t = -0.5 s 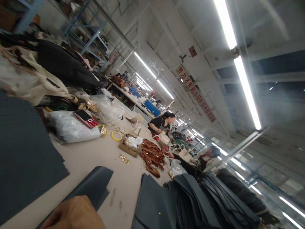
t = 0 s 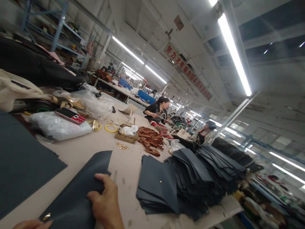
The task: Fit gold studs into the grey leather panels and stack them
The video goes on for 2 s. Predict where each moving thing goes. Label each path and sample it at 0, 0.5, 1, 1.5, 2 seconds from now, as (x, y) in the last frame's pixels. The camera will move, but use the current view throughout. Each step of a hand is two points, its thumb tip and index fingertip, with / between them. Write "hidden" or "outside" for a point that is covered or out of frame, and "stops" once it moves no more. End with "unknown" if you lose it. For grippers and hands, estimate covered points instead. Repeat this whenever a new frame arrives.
grey leather panel: (76, 197) (160, 181) (142, 189) (142, 189) hidden
grey leather panel: (24, 175) (24, 175) (24, 175) (24, 175) outside
gold stud: (47, 217) (157, 184) (144, 191) hidden hidden
right hand: (94, 195)/(99, 174) (171, 178)/(172, 169) outside outside outside

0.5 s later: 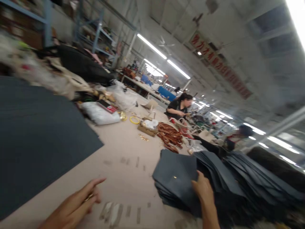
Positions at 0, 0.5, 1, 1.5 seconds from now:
grey leather panel: (178, 176) (164, 178) (164, 178) hidden
grey leather panel: (45, 156) (45, 156) (45, 156) (45, 162)
gold stud: (175, 177) (165, 179) hidden hidden
handful of gold studs: hidden (81, 199) (42, 220) hidden
right hand: (190, 176)/(191, 168) (105, 193)/(100, 188) (55, 208)/(44, 219) (47, 164)/(38, 173)

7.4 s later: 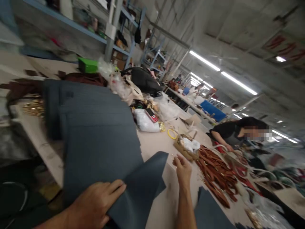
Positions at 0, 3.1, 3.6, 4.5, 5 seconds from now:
grey leather panel: (136, 194) outside stops
handful of gold studs: hidden (107, 227) (101, 190) hidden hidden
gold stud: (174, 157) outside stops
left hand: (91, 221)/(122, 192) (121, 225)/(131, 184) (109, 191)/(119, 169) unknown

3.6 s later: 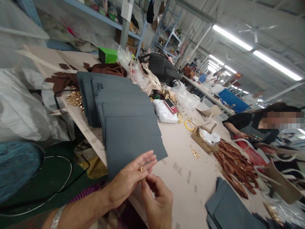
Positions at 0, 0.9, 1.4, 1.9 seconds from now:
handful of gold studs: (142, 169) hidden hidden (128, 178)

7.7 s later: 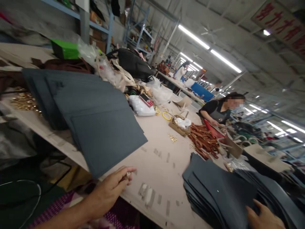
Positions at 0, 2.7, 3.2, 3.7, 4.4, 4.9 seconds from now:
grey leather panel: (222, 191) (205, 163) stops
grey leather panel: (109, 139) (150, 160) hidden hidden (143, 151) (143, 147)
gold stud: (218, 190) (215, 182) hidden hidden hidden hidden
left hand: (129, 179)/(136, 170) (118, 179)/(137, 162) unknown
right hand: (243, 200)/(244, 197) (157, 148)/(155, 151) (169, 134)/(167, 135) (174, 133)/(172, 134) (138, 162)/(136, 165) (139, 161)/(137, 162)

